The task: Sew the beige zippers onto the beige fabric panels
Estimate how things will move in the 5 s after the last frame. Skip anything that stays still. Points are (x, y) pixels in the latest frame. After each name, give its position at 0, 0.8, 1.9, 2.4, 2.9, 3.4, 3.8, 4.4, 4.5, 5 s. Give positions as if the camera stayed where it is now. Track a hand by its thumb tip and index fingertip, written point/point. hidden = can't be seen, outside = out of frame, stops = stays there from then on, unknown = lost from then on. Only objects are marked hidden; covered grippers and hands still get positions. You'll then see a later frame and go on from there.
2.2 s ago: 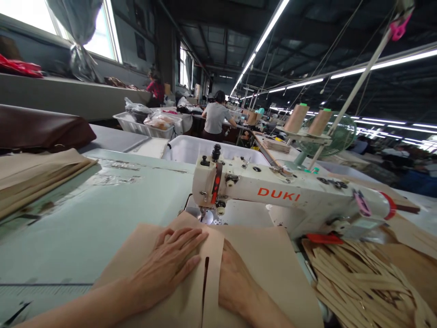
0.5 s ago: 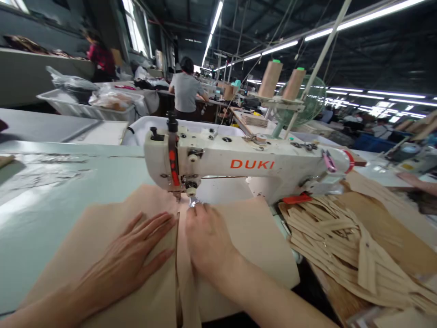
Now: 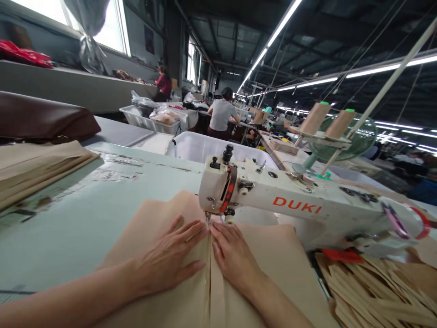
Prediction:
beige fabric panel with zipper slot: (171, 273) (166, 288) (146, 309) (139, 315) (145, 300) (150, 309) (156, 278) (167, 246) (170, 240) (171, 235)
beige lining piece with zipper: (273, 269) (271, 272) (272, 316) (271, 309) (273, 300) (273, 303) (275, 280) (266, 251) (266, 245) (267, 240)
left hand: (199, 263)/(211, 231) (200, 256)/(212, 227) outside outside outside outside outside (174, 320)/(205, 284) (172, 319)/(203, 276) outside/(209, 265)
right hand: (217, 244)/(209, 229) (216, 240)/(208, 225) outside outside outside outside (215, 304)/(197, 282) (219, 257)/(202, 243) (219, 252)/(202, 238) (214, 226)/(214, 226)

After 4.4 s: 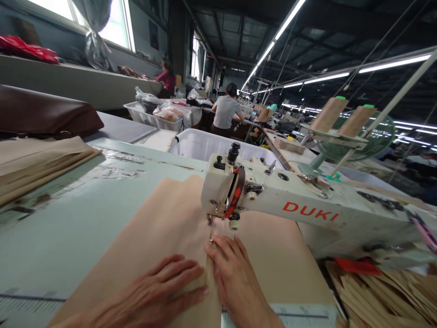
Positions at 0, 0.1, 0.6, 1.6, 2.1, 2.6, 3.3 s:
beige fabric panel with zipper slot: (167, 251) (171, 244) (171, 238) (170, 236) (176, 215) (177, 211) (179, 204)
beige lining piece with zipper: (273, 260) (273, 253) (274, 246) (275, 246) (270, 234) (266, 228) (268, 228)
left hand: outside/(207, 297) outside/(205, 286) outside/(212, 274) outside/(211, 275) (189, 297)/(215, 244) (194, 275)/(212, 245) (201, 280)/(216, 234)
right hand: (222, 263)/(204, 247) (222, 257)/(205, 242) (217, 229)/(217, 229) (220, 237)/(217, 231) (226, 241)/(214, 235) (224, 243)/(211, 234) (228, 240)/(214, 225)

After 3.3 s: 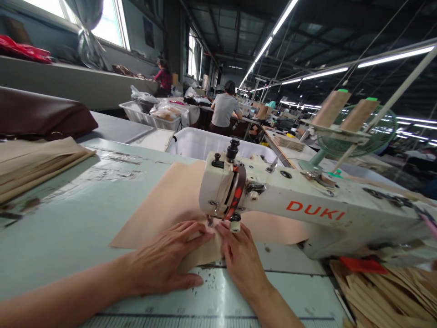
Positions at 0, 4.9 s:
beige fabric panel with zipper slot: (176, 205) (250, 238)
left hand: (200, 285)/(216, 235) (195, 271)/(208, 249)

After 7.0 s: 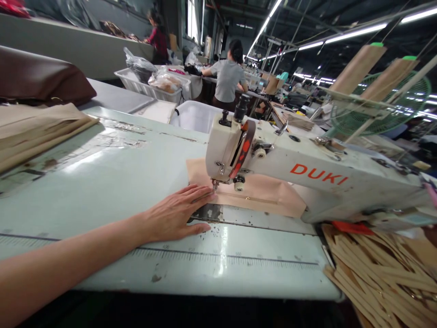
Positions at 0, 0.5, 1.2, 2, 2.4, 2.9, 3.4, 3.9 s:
beige fabric panel with zipper slot: (249, 191) (251, 190) (251, 189) (250, 188) (251, 188) (254, 259) (254, 264) (258, 267)
left hand: (208, 227)/(217, 195) (207, 225)/(220, 198) (204, 224)/(219, 195) (209, 226)/(222, 194) (210, 221)/(222, 193) outside outside/(213, 323) (180, 303)/(198, 315)

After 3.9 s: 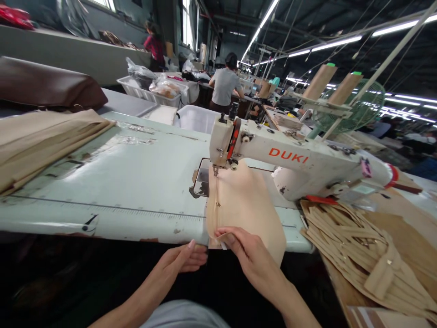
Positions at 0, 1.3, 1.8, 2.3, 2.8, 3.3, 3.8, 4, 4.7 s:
beige fabric panel with zipper slot: (246, 214) (240, 201) (238, 196) (237, 192) (234, 203) (235, 206) (240, 191) (241, 188) (241, 180)
left hand: (195, 238)/(206, 253) (210, 219)/(220, 191) (208, 208)/(221, 185) (210, 196)/(220, 178) (198, 229)/(214, 202) (202, 238)/(216, 206) (200, 236)/(217, 201) (201, 229)/(218, 198) (208, 203)/(221, 180)

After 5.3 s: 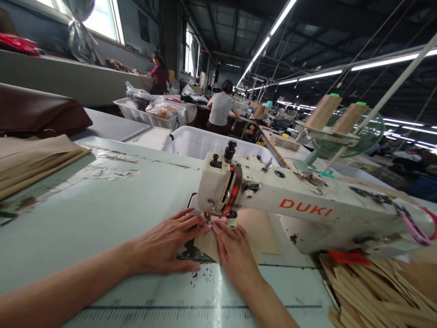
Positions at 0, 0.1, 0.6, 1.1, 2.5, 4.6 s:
beige fabric panel with zipper slot: (244, 230) (244, 230) (242, 228) (232, 266) (231, 281) (209, 325)
left hand: (199, 272)/(217, 230) (200, 272)/(217, 229) (199, 270)/(217, 229) (198, 252)/(212, 232) (199, 262)/(213, 229) (138, 272)/(142, 257)

